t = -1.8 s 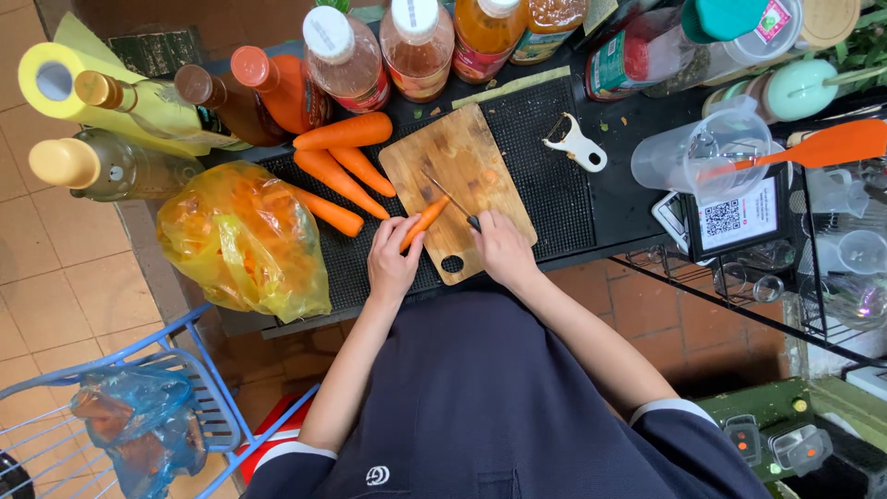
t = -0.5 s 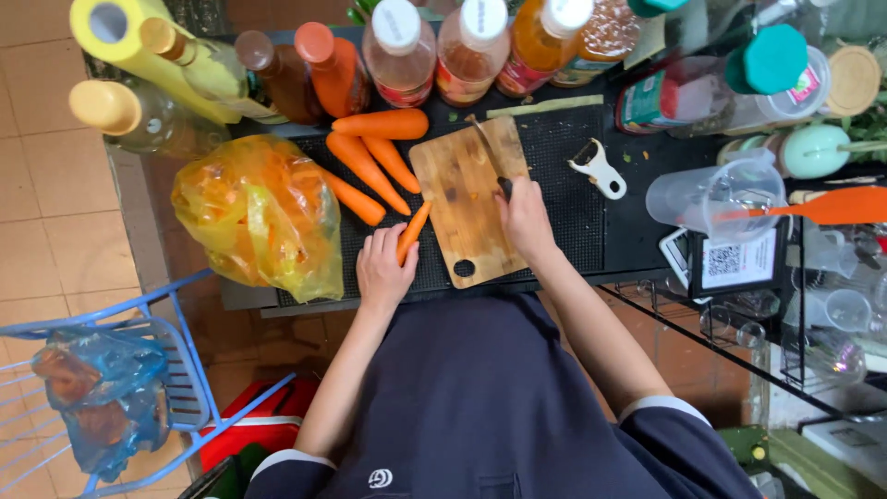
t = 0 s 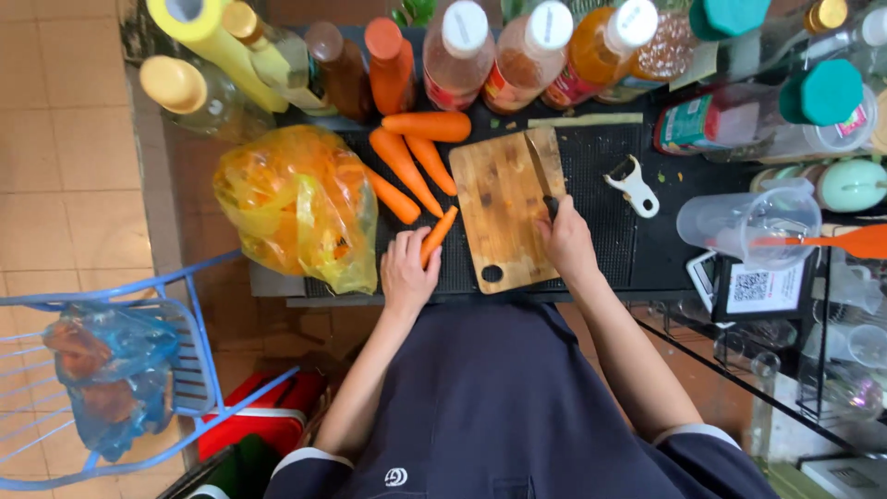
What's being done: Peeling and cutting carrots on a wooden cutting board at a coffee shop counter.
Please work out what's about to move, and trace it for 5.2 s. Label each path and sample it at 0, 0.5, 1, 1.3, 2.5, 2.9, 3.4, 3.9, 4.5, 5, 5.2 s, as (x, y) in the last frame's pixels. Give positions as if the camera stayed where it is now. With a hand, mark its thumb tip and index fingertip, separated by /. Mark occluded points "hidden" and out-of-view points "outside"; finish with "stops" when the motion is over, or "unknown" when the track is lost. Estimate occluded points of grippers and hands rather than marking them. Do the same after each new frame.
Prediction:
tapered orange carrot: (437, 236) (433, 239) (411, 250) (411, 250) (411, 250) (420, 232) (409, 246) (423, 250) (394, 276) (420, 301) (418, 290)
black-handled knife: (545, 186) (530, 182) (483, 186) (475, 195) (493, 219) (531, 222) (527, 217) (544, 214) (588, 212) stops
white Y-shaped peeler: (633, 187) (633, 187) (633, 187) (633, 187) (633, 187) (633, 187) (633, 187) (633, 187) (610, 184) (655, 200) (651, 205)
yellow plastic bag of carrot peels: (298, 205) (298, 205) (298, 205) (291, 214) (257, 206) (284, 215) stops
left hand: (438, 248)/(426, 227) (437, 261)/(428, 232) (404, 314)/(400, 298) (284, 245)/(246, 224) (216, 264)/(100, 289) (427, 260)/(412, 227) (404, 256)/(418, 239) (438, 278)/(418, 250) (369, 262)/(415, 249) (437, 329)/(424, 279) (430, 313)/(427, 269)
right hand: (538, 218)/(555, 202) (510, 219)/(524, 198) (492, 214)/(500, 203) (476, 229)/(487, 217) (493, 243)/(497, 240) (523, 252)/(534, 248) (525, 243)/(531, 233) (550, 239)/(560, 221) (605, 215)/(632, 192) (658, 222)/(643, 217) (652, 224)/(639, 220)

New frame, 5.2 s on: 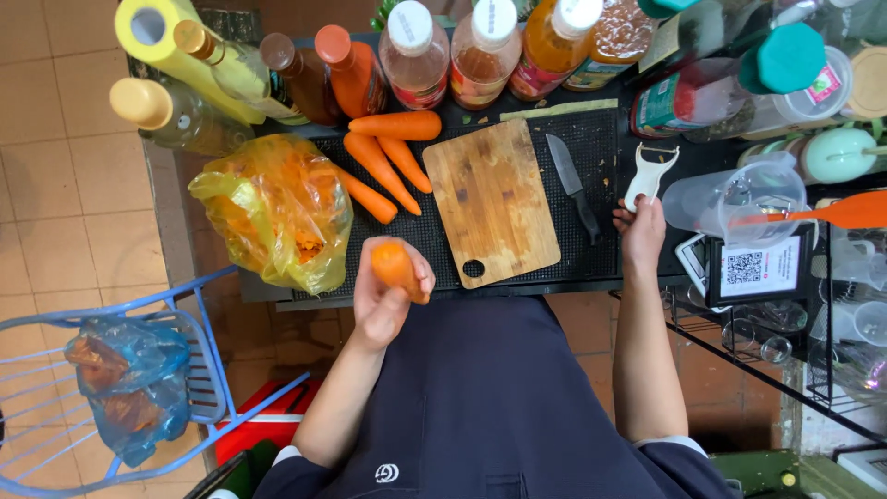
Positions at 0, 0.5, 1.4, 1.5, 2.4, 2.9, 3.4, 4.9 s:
tapered orange carrot: (396, 270) (428, 234) (427, 237) (426, 234) (407, 202) (362, 227) (406, 250) (402, 231)
white Y-shaped peeler: (647, 177) (542, 196) (458, 243) (455, 239) (468, 230) (493, 232) (479, 219) (449, 239)
left hand: (402, 289)/(401, 247) (409, 232)/(425, 209) (426, 254)/(427, 217) (424, 251)/(427, 216) (382, 202)/(385, 179) (330, 208)/(357, 178) (377, 229)/(409, 200) (386, 241)/(389, 208)
right hand: (648, 197)/(636, 193) (556, 220)/(548, 202) (460, 267)/(453, 220) (457, 264)/(451, 218) (478, 249)/(474, 216) (509, 229)/(478, 242) (492, 238)/(476, 223) (457, 265)/(446, 228)

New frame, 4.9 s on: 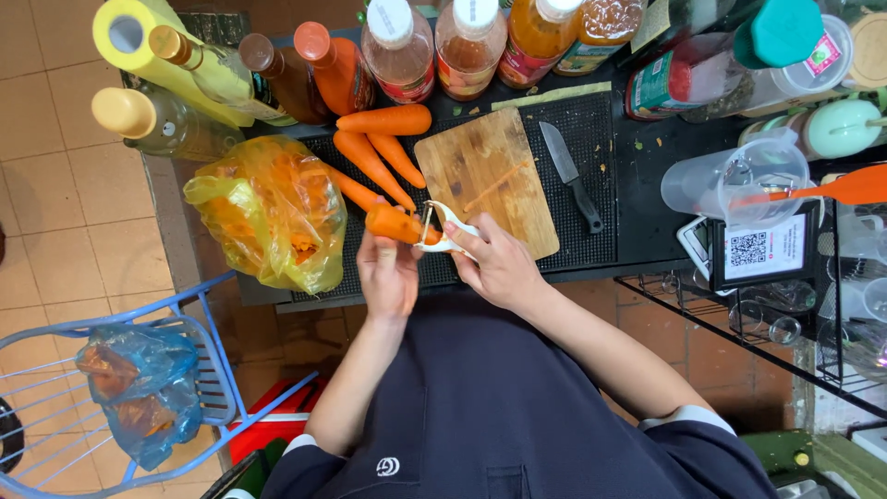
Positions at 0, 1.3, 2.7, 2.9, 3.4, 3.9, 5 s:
tapered orange carrot: (401, 227) (416, 240) (398, 218) (404, 205) (390, 205) (428, 225) (406, 210)
white Y-shaped peeler: (448, 234) (490, 210) (452, 234) (458, 224) (482, 242) (476, 217) (446, 224)
left hand: (384, 238)/(386, 205) (387, 220)/(415, 194) (372, 232)/(373, 194) (376, 212)/(383, 185) (352, 199)/(371, 177) (410, 222)/(416, 186) (395, 217)/(400, 183)
right hand: (457, 260)/(444, 223) (506, 229)/(501, 200) (458, 258)/(454, 220) (466, 249)/(463, 220) (496, 235)/(484, 233) (482, 239)/(486, 196) (450, 252)/(447, 216)

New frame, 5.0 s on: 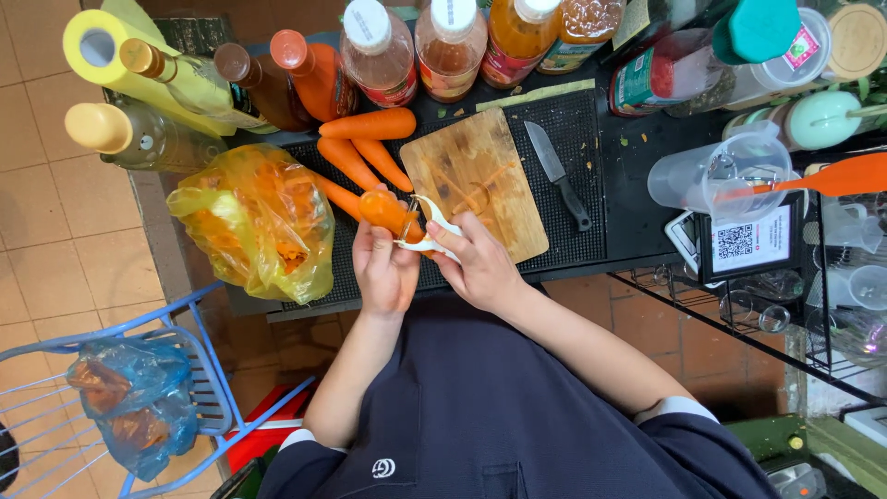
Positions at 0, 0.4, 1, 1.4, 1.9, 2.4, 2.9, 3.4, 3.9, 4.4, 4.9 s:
tapered orange carrot: (392, 218) (380, 195) (404, 218) (416, 234) (412, 237) (411, 223) (401, 205) (352, 172) (393, 225) (412, 229) (408, 228)
white Y-shaped peeler: (432, 231) (448, 230) (481, 203) (447, 237) (438, 241) (435, 231) (442, 229) (458, 236) (466, 201) (432, 234) (434, 235)
left hand: (380, 227)/(384, 191) (360, 200)/(367, 167) (374, 203)/(403, 171) (403, 243)/(403, 203) (406, 246)/(403, 207) (400, 230)/(403, 194) (378, 212)/(387, 177) (317, 173)/(331, 135) (365, 219)/(380, 188) (396, 239)/(410, 205) (397, 242)/(404, 201)
right hand: (438, 258)/(433, 223) (453, 253)/(446, 219) (493, 224)/(481, 210) (452, 260)/(458, 219) (436, 264)/(443, 232) (436, 256)/(441, 221) (446, 252)/(448, 216) (464, 250)/(466, 226) (485, 222)/(476, 200) (435, 262)/(440, 220) (438, 260)/(445, 222)

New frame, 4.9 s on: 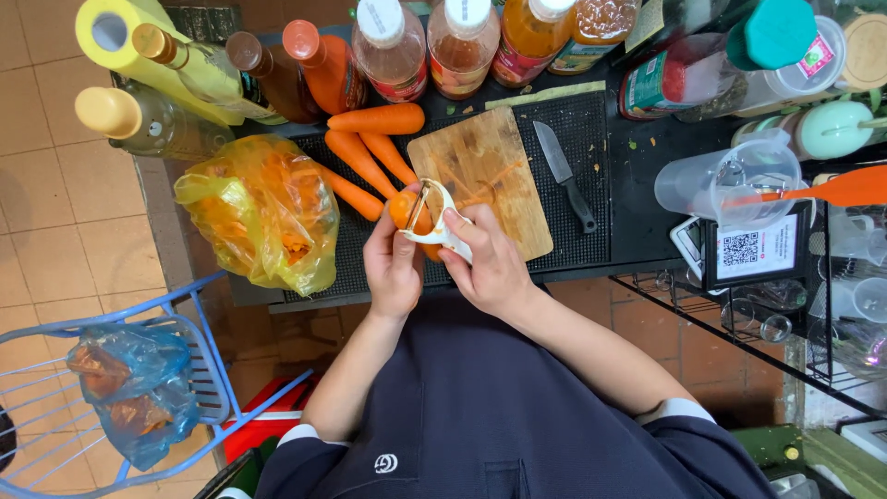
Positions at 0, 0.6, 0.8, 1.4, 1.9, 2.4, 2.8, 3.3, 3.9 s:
tapered orange carrot: (414, 219) (413, 218) (394, 208) (371, 161) (417, 220) (424, 227) (429, 222) (427, 220) (410, 206)
white Y-shaped peeler: (441, 226) (438, 223) (439, 229) (470, 227) (468, 212) (453, 216) stops
left hand: (404, 232)/(412, 192) (395, 227)/(409, 190) (373, 220)/(387, 180) (337, 161)/(356, 123) (385, 207)/(408, 176) (408, 234)/(415, 191) (422, 237)/(416, 194) (416, 231)/(414, 194) (399, 218)/(401, 186)
right hand: (443, 252)/(452, 212) (441, 252)/(445, 214) (444, 257)/(444, 221) (481, 242)/(480, 227) (478, 235)/(484, 195) (453, 244)/(463, 201) (454, 252)/(467, 214) (451, 252)/(458, 212) (461, 253)/(459, 215)

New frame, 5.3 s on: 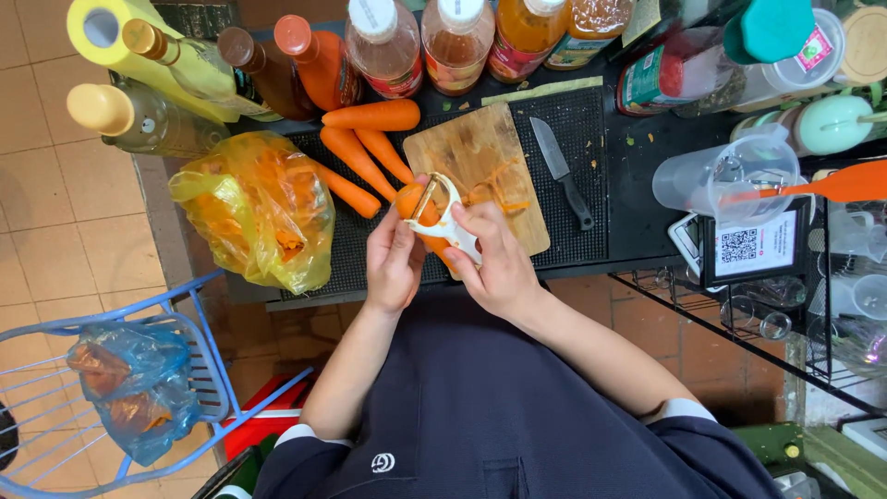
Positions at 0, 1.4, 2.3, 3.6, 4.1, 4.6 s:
tapered orange carrot: (425, 220) (404, 196) (421, 221) (421, 224) (394, 214) (426, 194)
white Y-shaped peeler: (446, 222) (448, 219) (464, 198) (438, 235) (435, 232) (462, 220)
left hand: (403, 223)/(419, 186) (392, 206)/(387, 171) (394, 205)/(410, 178) (409, 238)/(415, 202) (383, 224)/(382, 195) (406, 194)/(411, 174)
right hand: (449, 253)/(458, 207) (455, 244)/(458, 211) (478, 226)/(478, 197) (440, 266)/(450, 223) (441, 260)/(441, 220) (468, 243)/(468, 211)

